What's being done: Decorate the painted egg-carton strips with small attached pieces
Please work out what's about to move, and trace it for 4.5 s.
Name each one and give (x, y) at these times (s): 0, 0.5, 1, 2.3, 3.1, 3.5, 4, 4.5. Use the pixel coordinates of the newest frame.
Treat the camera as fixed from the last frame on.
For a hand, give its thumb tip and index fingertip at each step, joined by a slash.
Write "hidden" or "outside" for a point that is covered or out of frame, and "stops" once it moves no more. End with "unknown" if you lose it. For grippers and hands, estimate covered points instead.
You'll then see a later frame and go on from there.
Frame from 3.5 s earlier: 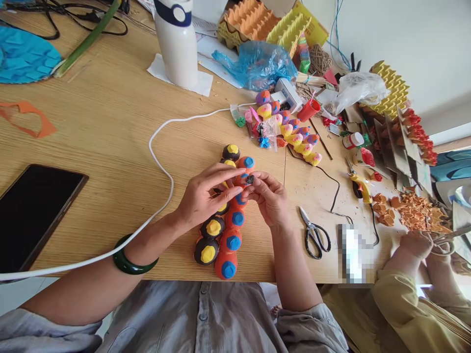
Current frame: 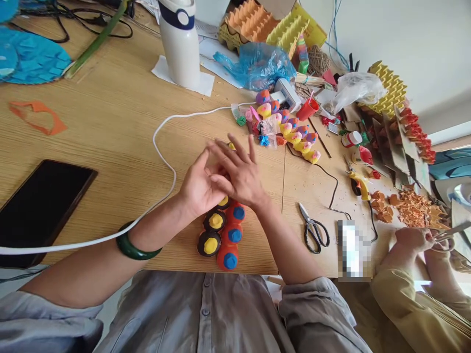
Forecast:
small piece of black clay: hidden (230, 172) (236, 174) (234, 176) (245, 172) (249, 168) (247, 169) (242, 171)
left hand: (210, 146)/(242, 157) (210, 145)/(239, 156) (239, 170)/(239, 170) (238, 166)/(233, 177) (230, 161)/(228, 157) (228, 163)/(231, 158) (234, 164)/(234, 163) (236, 170)/(232, 170)
right hand: (207, 174)/(208, 146) (234, 174)/(230, 165) (238, 178)/(235, 173) (235, 184)/(232, 175) (248, 171)/(240, 174) (247, 173)/(247, 170) (246, 173)/(245, 168) (251, 170)/(239, 168)

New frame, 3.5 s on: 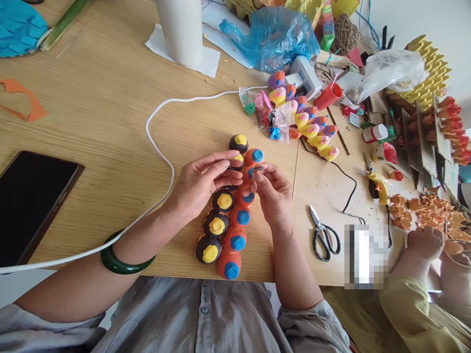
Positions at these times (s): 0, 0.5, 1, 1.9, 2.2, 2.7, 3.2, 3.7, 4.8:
small piece of black clay: (258, 169) (256, 168) (250, 172) (249, 179) (252, 182) (250, 181) (250, 180) (248, 181) (253, 183)
left hand: (234, 162)/(237, 155) (241, 164)/(240, 161) (243, 171)/(238, 170) (250, 177)/(244, 191) (249, 177)/(250, 188) (250, 179)/(247, 192) (249, 177)/(250, 189) (247, 177)/(246, 189) (244, 185)/(252, 184)
right hand: (256, 175)/(255, 169) (254, 174)/(254, 167) (260, 171)/(247, 167) (249, 184)/(236, 165) (260, 179)/(237, 170) (252, 183)/(236, 174) (249, 182)/(237, 172) (246, 182)/(236, 171) (252, 181)/(242, 166)

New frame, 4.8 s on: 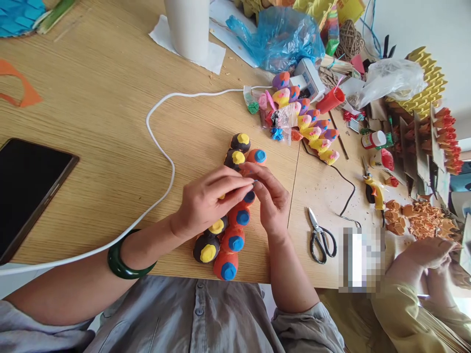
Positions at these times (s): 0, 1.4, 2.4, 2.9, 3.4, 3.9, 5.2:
small piece of black clay: (255, 182) (251, 179) (253, 180) (262, 173) (258, 173) (263, 175) (257, 192)
left hand: (246, 184)/(254, 183) (251, 178)/(250, 183) (252, 179)/(251, 191) (238, 166)/(242, 169) (230, 152)/(236, 155) (237, 164)/(240, 161) (255, 196)/(258, 193)
right hand: (254, 180)/(245, 165) (253, 184)/(250, 163) (253, 184)/(246, 173) (262, 175)/(259, 175) (264, 171)/(255, 162) (268, 167)/(258, 173) (262, 183)/(258, 201)

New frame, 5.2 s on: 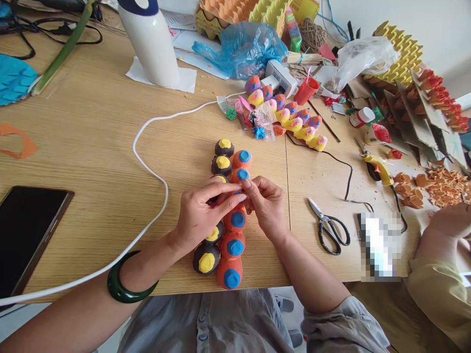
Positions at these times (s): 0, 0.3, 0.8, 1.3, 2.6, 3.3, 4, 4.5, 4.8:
left hand: (242, 193)/(245, 191) (237, 188)/(243, 191) (230, 180)/(242, 181) (232, 181)/(243, 176) (235, 186)/(241, 186) (237, 186)/(243, 178) (238, 187)/(243, 179) (238, 187)/(243, 179) (238, 186)/(242, 183)
right hand: (242, 178)/(247, 199) (250, 175)/(244, 199) (246, 175)/(244, 190) (245, 175)/(245, 193) (244, 177)/(240, 191) stops

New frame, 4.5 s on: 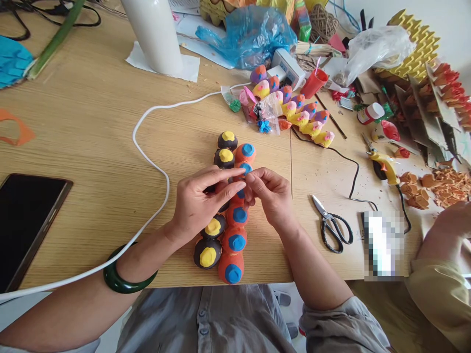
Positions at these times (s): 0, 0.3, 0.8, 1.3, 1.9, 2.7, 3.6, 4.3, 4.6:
small piece of black clay: (244, 176) (243, 178) (242, 179) (256, 169) (252, 170) (251, 171) (248, 175) (244, 178) (244, 177)
left hand: (242, 181)/(247, 173) (242, 180)/(246, 177) (240, 180)/(244, 180) (236, 174)/(239, 173) (213, 147)/(215, 160) (213, 160)/(223, 141) (231, 167)/(238, 161) (239, 177)/(241, 179) (246, 184)/(247, 167)
right hand: (244, 173)/(246, 186) (243, 173)/(243, 188) (242, 174)/(242, 187) (261, 162)/(253, 172) (258, 163)/(248, 174) (257, 162)/(248, 174) (250, 167)/(243, 185) (248, 170)/(241, 187) (244, 172)/(241, 187)

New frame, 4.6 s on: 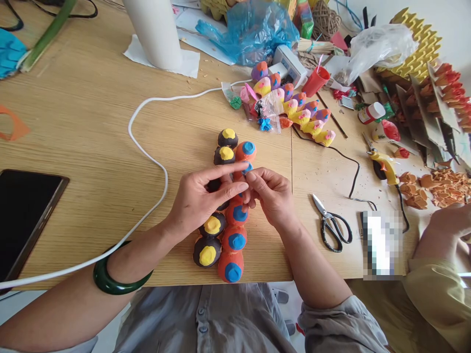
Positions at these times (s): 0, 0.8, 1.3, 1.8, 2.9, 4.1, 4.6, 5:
left hand: (247, 182)/(248, 165) (242, 178)/(246, 173) (243, 180)/(246, 171) (242, 178)/(245, 178) (242, 179)/(246, 178) (243, 178)/(246, 171) stops

